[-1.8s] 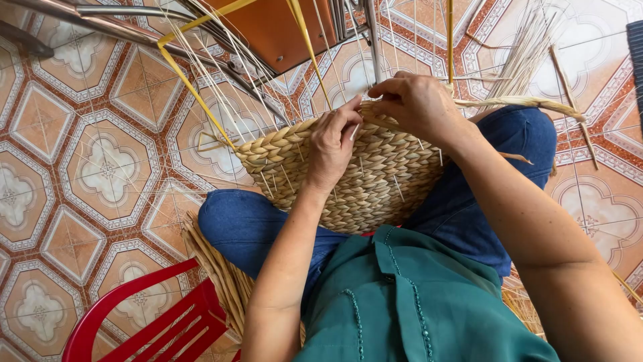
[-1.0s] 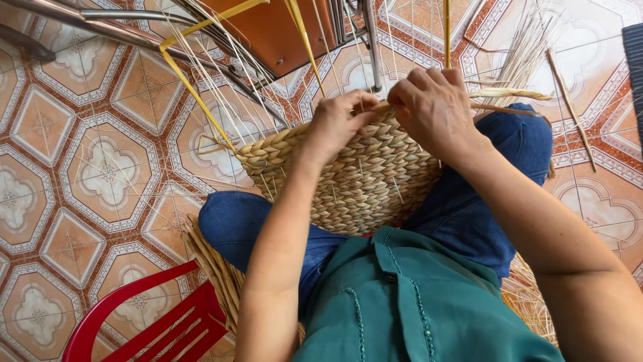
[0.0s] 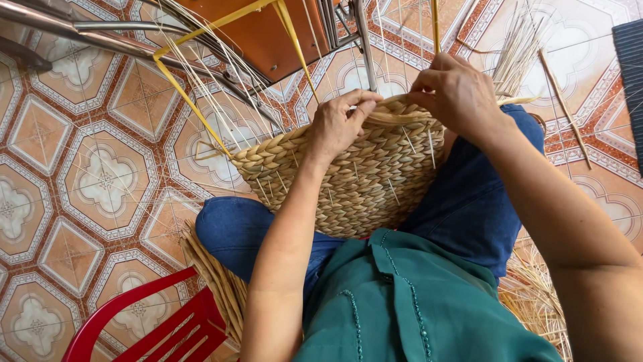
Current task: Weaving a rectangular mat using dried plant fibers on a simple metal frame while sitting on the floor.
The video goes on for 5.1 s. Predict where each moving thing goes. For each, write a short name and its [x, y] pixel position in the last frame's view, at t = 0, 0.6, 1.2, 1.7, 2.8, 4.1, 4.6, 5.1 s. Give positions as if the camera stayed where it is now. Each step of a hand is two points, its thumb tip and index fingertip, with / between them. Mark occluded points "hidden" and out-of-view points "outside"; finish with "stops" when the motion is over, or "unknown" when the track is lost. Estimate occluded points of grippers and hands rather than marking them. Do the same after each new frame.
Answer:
woven fiber mat on yellow metal frame: [352, 176] [352, 175] [350, 176] [352, 175] [353, 174] [353, 175] [351, 170] [357, 156]
pale dried fiber strand: [510, 101] [484, 101] [482, 131] [424, 134] hidden [425, 105] [412, 99] [436, 87]
tan dried fiber strand: [402, 119] [464, 86] [430, 45] [445, 65] [407, 95] [423, 90] [420, 90] [443, 78]
left hand: [373, 106]/[378, 100] [373, 93]/[369, 90] [376, 100]/[369, 99] [381, 96]/[382, 96] [399, 99]/[400, 97] [402, 95]/[406, 89] [264, 145]/[262, 130] [171, 266]/[166, 261]
right hand: [410, 101]/[421, 89] [391, 122]/[399, 107] [398, 100]/[388, 95] [419, 96]/[410, 97] [415, 99]/[418, 92] [428, 93]/[445, 82] [429, 90]/[448, 87] [469, 80]/[468, 76]

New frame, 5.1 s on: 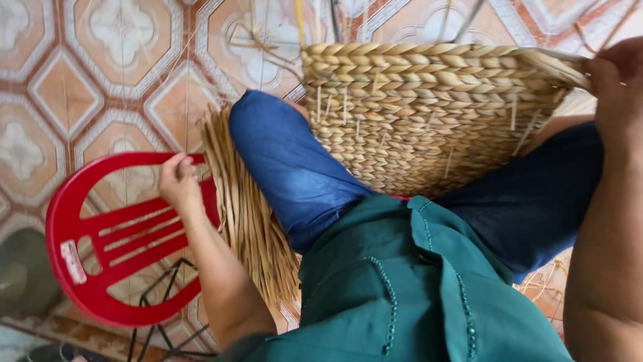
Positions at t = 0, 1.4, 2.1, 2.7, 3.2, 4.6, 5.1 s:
woven fiber mat on yellow metal frame: [422, 116] [454, 123] [447, 123] [439, 122] [438, 123] [425, 126] [432, 124]
long dried fiber strand: hidden [640, 132] [619, 69] outside outside [588, 107] [593, 85]
pale dried fiber strand: [553, 66] [635, 85] [597, 92] hidden hidden hidden hidden
tan dried fiber strand: [568, 58] outside hidden hidden hidden [555, 70] [552, 75]
left hand: [187, 161]/[183, 154] [503, 122]/[510, 109] [540, 62]/[543, 55] [519, 78]/[525, 72] [532, 47]/[536, 35] [541, 44]/[544, 47] [554, 48]/[547, 42]
right hand: [598, 72]/[600, 66] outside [618, 65]/[623, 62] [528, 67]/[537, 48] [553, 94]/[571, 79] [591, 74]/[594, 74] [568, 98]/[579, 84]

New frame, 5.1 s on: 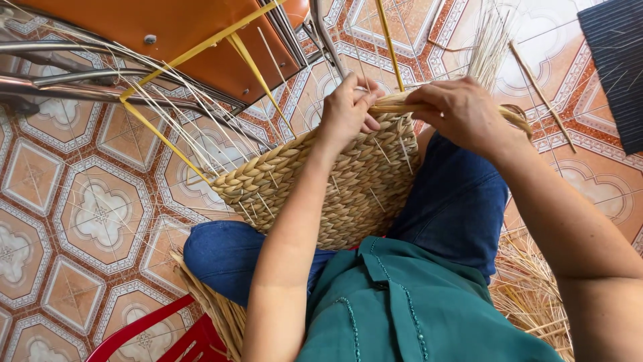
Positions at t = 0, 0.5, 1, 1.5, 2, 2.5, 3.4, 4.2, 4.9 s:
long dried fiber strand: [422, 102] [415, 52] [442, 18] [397, 96] [432, 87] [431, 105] [427, 104] [434, 101] [482, 36]
tan dried fiber strand: [399, 103] [398, 109] [403, 120] [412, 118] [404, 112] [416, 58] [374, 19] [500, 48] [400, 89]
left hand: [378, 93]/[374, 88] [383, 96]/[377, 95] [376, 88]/[376, 86] [385, 87]/[388, 92] [386, 86]/[381, 78] [404, 103]/[396, 99] [389, 88]/[391, 85] [407, 94]/[397, 71] [390, 78]/[391, 80]
right hand: [411, 118]/[415, 104] [400, 93]/[400, 87] [423, 83]/[414, 86] [407, 96]/[411, 88] [417, 127]/[418, 112] [426, 47]/[429, 42] [400, 49]/[389, 46] [518, 20]/[489, 51] [407, 86]/[405, 81]

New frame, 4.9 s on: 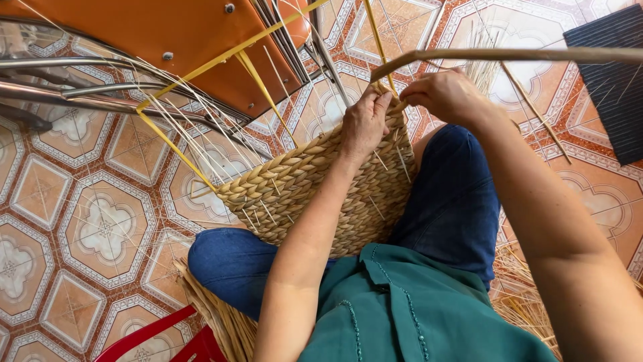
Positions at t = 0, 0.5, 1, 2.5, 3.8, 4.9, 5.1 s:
long dried fiber strand: [472, 55] [365, 72] [351, 65] [398, 212] [365, 234] [327, 80] [284, 94]
tan dried fiber strand: [398, 105] [463, 152] [459, 146] [451, 117] [298, 162] [275, 158] [274, 161]
left hand: [387, 95]/[389, 96] [376, 91]/[375, 88] [386, 102]/[369, 96] [386, 117]/[383, 118] [367, 140]/[366, 105] [369, 113]/[379, 112] [348, 120]/[336, 97]
right hand: [404, 101]/[403, 97] [395, 100]/[391, 93] [389, 104]/[384, 102] [381, 104]/[378, 94] [397, 86]/[392, 85] [371, 102]/[371, 99] [372, 108]/[366, 104]

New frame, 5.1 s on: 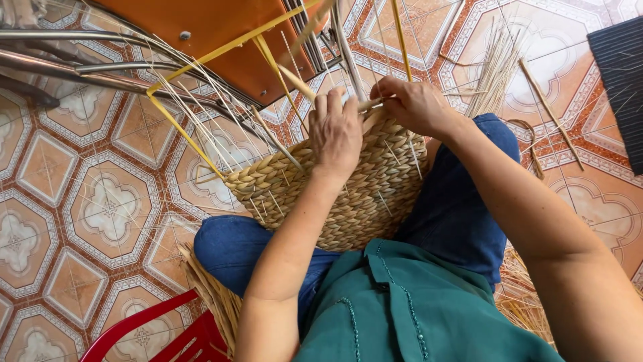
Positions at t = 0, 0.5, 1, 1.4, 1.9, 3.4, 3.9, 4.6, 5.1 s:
long dried fiber strand: [296, 80] [314, 156] [247, 147] [232, 138] [237, 138] [257, 71] [316, 28] [267, 185] [256, 197]
tan dried fiber strand: [281, 149] [334, 175] [297, 133] [260, 90] [378, 41] [336, 131] [343, 129] [348, 148] [347, 146]
left hand: [361, 112]/[351, 87] [297, 174]/[292, 186] [353, 147]/[357, 120] [372, 113]/[358, 109] [377, 97]/[368, 107] [306, 119]/[296, 119] [337, 78]/[351, 94] [330, 135]/[319, 133] [329, 159]/[329, 137]
right hand: [386, 101]/[379, 97] [383, 93]/[385, 90] [386, 92]/[380, 84] [373, 102]/[376, 96] [381, 91]/[380, 91] [361, 105]/[365, 102] [366, 93]/[366, 93] [358, 103]/[362, 99] [361, 104]/[357, 98]

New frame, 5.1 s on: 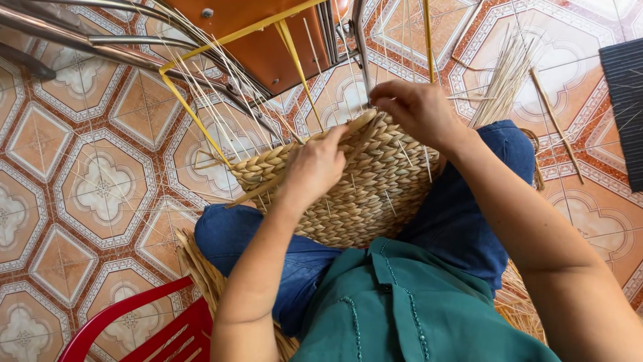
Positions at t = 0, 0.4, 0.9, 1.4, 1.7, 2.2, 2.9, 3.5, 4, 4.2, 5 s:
long dried fiber strand: [266, 187] [294, 160] [307, 146] [299, 159] [303, 158] [287, 178] [351, 140] [242, 101] [337, 78] [254, 131] [246, 161]
tan dried fiber strand: [362, 143] [365, 145] [316, 121] [368, 98] [385, 97] [416, 93] [345, 126] [335, 125] [274, 140] [270, 144] hidden
left hand: [343, 154]/[343, 133] [356, 166]/[347, 154] [295, 126]/[285, 118] [423, 169]/[417, 154] [432, 216]/[429, 204] [365, 98]/[366, 96] [330, 136]/[324, 132] [331, 111]/[312, 98] [362, 121]/[360, 117] [338, 124]/[334, 116] [323, 138]/[321, 135]
right hand: [380, 101]/[375, 95] [378, 111]/[365, 100] [368, 120]/[364, 108] [378, 97]/[375, 91] [376, 94]/[379, 89] [380, 93]/[377, 86] [366, 103]/[369, 101] [354, 112]/[357, 104] [361, 104]/[361, 102] [359, 110]/[355, 113] [344, 134]/[339, 114]

